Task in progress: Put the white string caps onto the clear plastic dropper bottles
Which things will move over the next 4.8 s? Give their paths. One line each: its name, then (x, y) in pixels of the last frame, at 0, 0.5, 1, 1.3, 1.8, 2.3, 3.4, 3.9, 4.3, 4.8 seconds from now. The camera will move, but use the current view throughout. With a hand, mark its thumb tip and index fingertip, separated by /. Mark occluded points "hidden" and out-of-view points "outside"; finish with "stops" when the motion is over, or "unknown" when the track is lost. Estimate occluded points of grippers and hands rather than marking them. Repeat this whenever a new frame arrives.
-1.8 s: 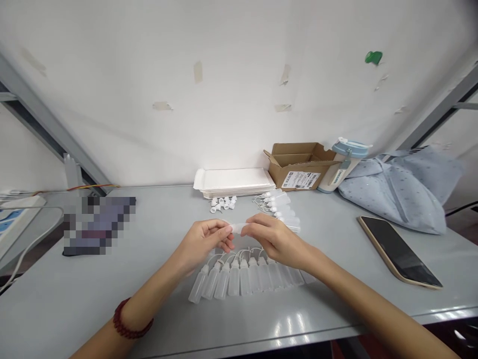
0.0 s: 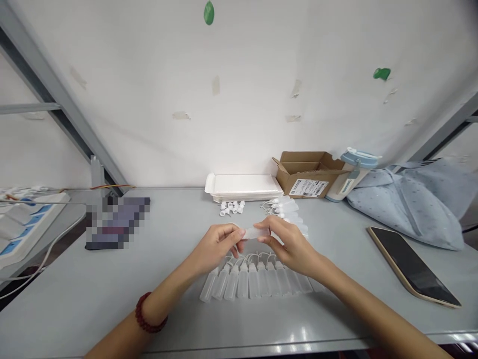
clear plastic dropper bottle: (255, 233) (256, 236) (256, 239) (259, 244) (258, 245) (270, 211) (294, 215) (294, 215) hidden hidden
clear plastic dropper bottle: (220, 249) (220, 249) (220, 249) (220, 249) (220, 249) (220, 249) (220, 249) (220, 249) (220, 245) (246, 237)
small white cap: (243, 234) (245, 237) (244, 240) (250, 246) (248, 247) (259, 210) hidden hidden hidden hidden
small white cap: hidden hidden hidden hidden hidden hidden (216, 219) (204, 218) hidden hidden
left hand: (246, 231)/(243, 250) (248, 239)/(247, 246) (249, 242)/(244, 257) (251, 253)/(251, 256) (252, 249)/(249, 268) (225, 218)/(228, 215) (215, 220)/(220, 221) (208, 222)/(213, 223) (228, 243)/(214, 252) (251, 234)/(253, 235)
right hand: (261, 237)/(255, 231) (259, 235)/(257, 234) (260, 243)/(255, 242) (261, 236)/(272, 255) (262, 243)/(256, 247) (273, 216)/(269, 213) (298, 216)/(297, 213) (291, 216)/(293, 213) (273, 226)/(274, 227) (253, 246)/(251, 219)

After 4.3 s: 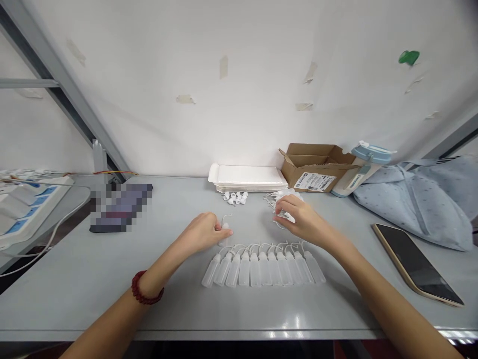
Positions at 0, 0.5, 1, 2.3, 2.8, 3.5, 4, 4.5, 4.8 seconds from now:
clear plastic dropper bottle: (224, 232) (253, 225) (254, 222) (255, 228) (259, 229) (257, 224) (257, 223) (259, 225) (260, 226)
small white cap: hidden hidden hidden (243, 217) (248, 226) (247, 222) (246, 223) (249, 226) (250, 227)
left hand: (230, 232)/(217, 239) (256, 223)/(256, 225) (242, 223)/(247, 219) (247, 218)/(244, 211) (251, 222)/(248, 224) (250, 223)/(247, 216) (249, 219)/(246, 235) (252, 224)/(251, 236) (254, 227)/(253, 233)
right hand: (277, 217)/(278, 218) (256, 235)/(256, 208) (259, 230)/(261, 219) (257, 235)/(248, 218) (260, 232)/(252, 216) (260, 230)/(255, 218) (261, 227)/(257, 213) (264, 225)/(260, 212) (265, 226)/(260, 219)

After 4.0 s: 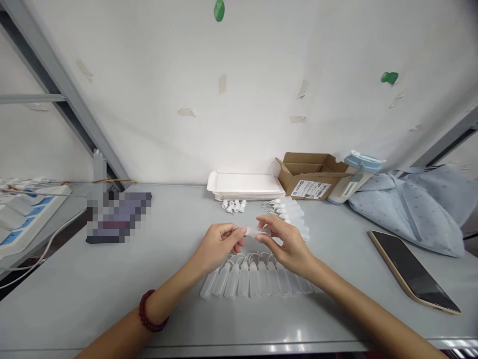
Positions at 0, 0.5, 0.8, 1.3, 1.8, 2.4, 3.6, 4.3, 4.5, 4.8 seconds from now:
clear plastic dropper bottle: (255, 231) (257, 234) (258, 234) (255, 234) (259, 238) (260, 235) (264, 248) (297, 209) (298, 213) (300, 217)
small white cap: (245, 231) (248, 235) (249, 235) (247, 234) (250, 237) (250, 235) (255, 246) (285, 208) (286, 213) (288, 216)
left hand: (248, 228)/(245, 243) (251, 232)/(250, 244) (253, 235)/(252, 241) (248, 229)/(248, 246) (249, 242)/(251, 244) (252, 234)/(251, 253) (260, 248)/(254, 258) (225, 219)/(237, 214) (223, 219)/(235, 216) (223, 220)/(232, 220)
right hand: (260, 236)/(256, 222) (262, 233)/(258, 221) (263, 234)/(258, 227) (261, 237)/(254, 231) (261, 234)/(255, 238) (264, 239)/(255, 233) (262, 231)/(266, 247) (292, 208)/(291, 208) (294, 212)/(295, 215) (297, 217)/(299, 219)

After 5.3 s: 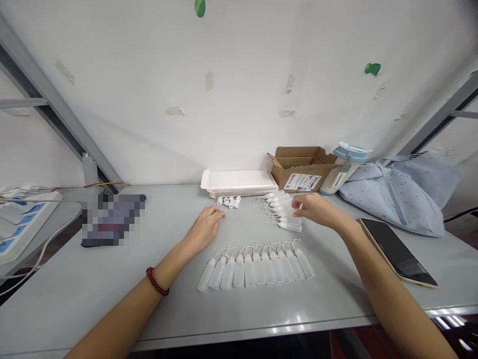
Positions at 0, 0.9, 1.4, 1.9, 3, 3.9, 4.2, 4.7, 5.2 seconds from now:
clear plastic dropper bottle: (305, 263) (305, 263) (312, 262) (267, 222) (254, 232) (254, 233) (255, 234) (256, 231) (259, 231)
small white cap: (223, 213) (224, 214) (224, 216) (229, 224) (244, 226) (244, 231) stops
left hand: (218, 218)/(227, 218) (217, 219)/(227, 219) (217, 220)/(228, 219) (231, 226)/(233, 224) (247, 227)/(245, 225) (247, 231)/(236, 233) (249, 232)/(239, 234) (245, 229)/(240, 232) (246, 234)/(241, 235)
right hand: (295, 213)/(296, 212) (304, 258)/(320, 259) (307, 260)/(319, 256) (268, 225)/(276, 230) (252, 239)/(259, 241) (251, 238)/(261, 243) (251, 236)/(263, 247) (250, 232)/(253, 237) (255, 220)/(266, 239)

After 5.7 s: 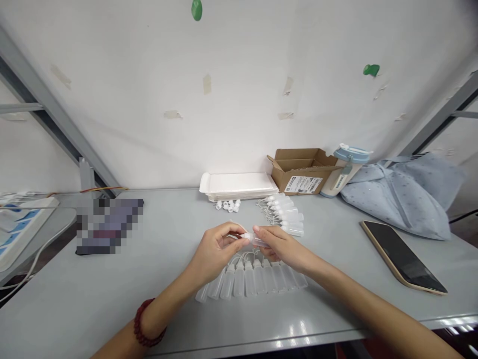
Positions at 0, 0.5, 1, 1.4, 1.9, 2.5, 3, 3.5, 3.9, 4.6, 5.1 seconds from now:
clear plastic dropper bottle: (258, 239) (257, 242) (253, 233) (253, 235) (252, 233) (263, 228) (300, 212) (298, 223) (295, 224) stops
small white cap: (247, 236) (247, 240) (243, 234) (243, 236) (242, 234) (253, 228) (290, 213) (285, 223) stops
small white cap: hidden hidden hidden hidden hidden hidden (220, 207) (214, 220) (210, 222) stops
left hand: (249, 239)/(248, 239) (250, 243)/(250, 250) (246, 231)/(244, 248) (247, 239)/(245, 246) (243, 229)/(239, 252) (240, 229)/(241, 240) (218, 210)/(223, 206) (215, 216)/(218, 219) (213, 222)/(216, 222) (212, 223)/(214, 221) (210, 225)/(211, 221)
right hand: (254, 227)/(267, 245) (251, 226)/(262, 249) (252, 236)/(250, 233) (253, 232)/(253, 242) (253, 238)/(249, 234) (264, 222)/(264, 231) (296, 214)/(293, 213) (298, 227)/(298, 223) (293, 230)/(294, 223) (293, 225)/(293, 224) (295, 265)/(319, 277)

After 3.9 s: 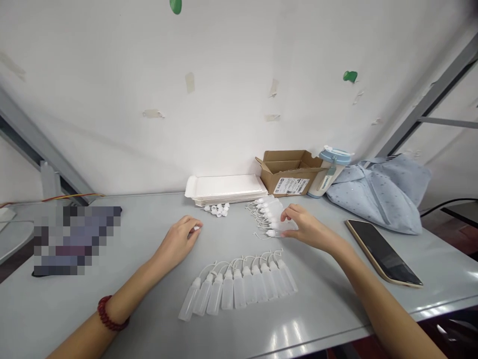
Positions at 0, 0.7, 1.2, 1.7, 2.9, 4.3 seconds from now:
clear plastic dropper bottle: (288, 277) (288, 277) (288, 276) (266, 238) (233, 238) (234, 242)
small white cap: (196, 228) (196, 228) (195, 230) (208, 228) (224, 239) (221, 240)
left hand: (200, 228)/(203, 228) (199, 229)/(201, 227) (196, 232)/(199, 227) (212, 230)/(210, 227) (226, 237)/(225, 237) (224, 231)/(220, 254)
right hand: (283, 232)/(284, 225) (283, 227)/(283, 227) (285, 269)/(309, 280) (262, 238)/(280, 250) (235, 242)/(232, 237) (233, 243)/(232, 235)

